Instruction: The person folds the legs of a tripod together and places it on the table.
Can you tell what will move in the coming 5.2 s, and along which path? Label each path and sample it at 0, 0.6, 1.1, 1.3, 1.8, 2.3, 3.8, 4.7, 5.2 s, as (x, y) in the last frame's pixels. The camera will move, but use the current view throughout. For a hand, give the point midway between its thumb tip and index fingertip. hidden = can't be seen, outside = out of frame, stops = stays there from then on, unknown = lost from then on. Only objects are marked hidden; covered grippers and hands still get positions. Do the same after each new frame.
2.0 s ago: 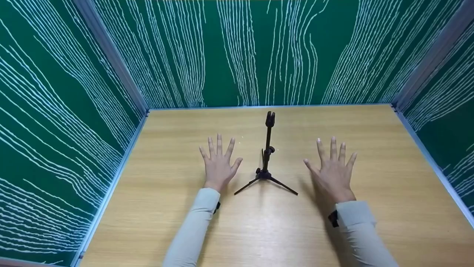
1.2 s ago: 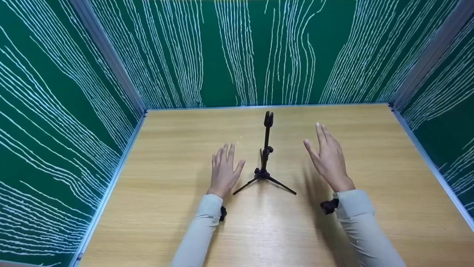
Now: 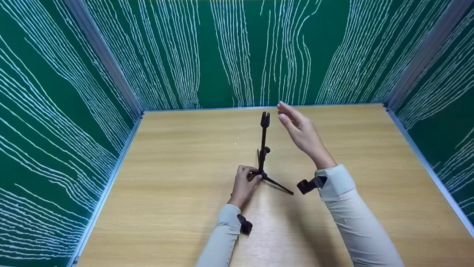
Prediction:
right hand: (289, 108) (280, 108) (278, 111) (279, 113) (279, 113) (278, 114) (278, 121) (277, 127) (276, 131)

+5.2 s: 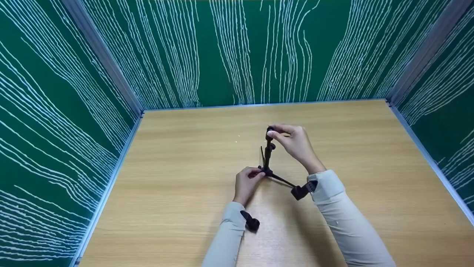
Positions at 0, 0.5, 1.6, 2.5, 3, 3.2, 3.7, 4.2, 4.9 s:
right hand: (278, 128) (277, 131) (277, 137) stops

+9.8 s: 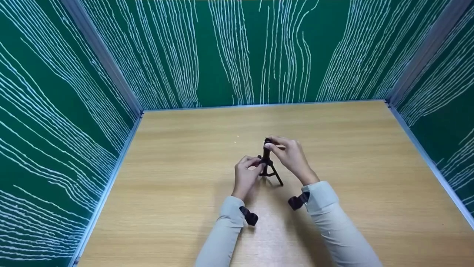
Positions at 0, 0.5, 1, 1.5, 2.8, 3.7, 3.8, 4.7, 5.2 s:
left hand: (273, 160) (273, 160) (274, 160) (274, 158) (273, 156) (268, 166) (267, 167) stops
right hand: (276, 140) (277, 140) (277, 139) (277, 139) (278, 137) (285, 144) (285, 147) (284, 170) (284, 174)

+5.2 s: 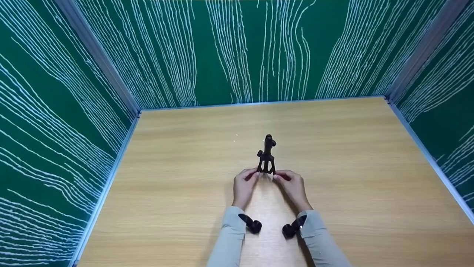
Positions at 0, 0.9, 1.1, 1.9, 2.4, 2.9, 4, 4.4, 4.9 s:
right hand: (284, 172) (284, 173) (284, 173) (282, 172) (282, 172) (281, 174) (279, 177) stops

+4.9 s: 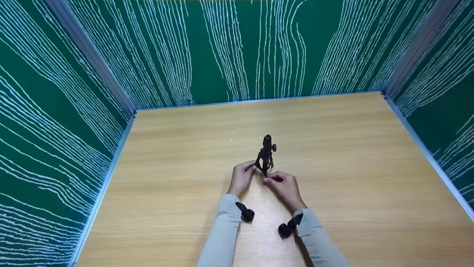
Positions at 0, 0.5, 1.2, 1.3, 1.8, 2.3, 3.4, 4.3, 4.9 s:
left hand: (267, 162) (266, 163) (265, 166) (265, 166) (270, 168) (275, 169) (272, 170) (269, 168) (268, 167)
right hand: (275, 177) (275, 176) (281, 169) (282, 168) (285, 164) (282, 163) (284, 165) stops

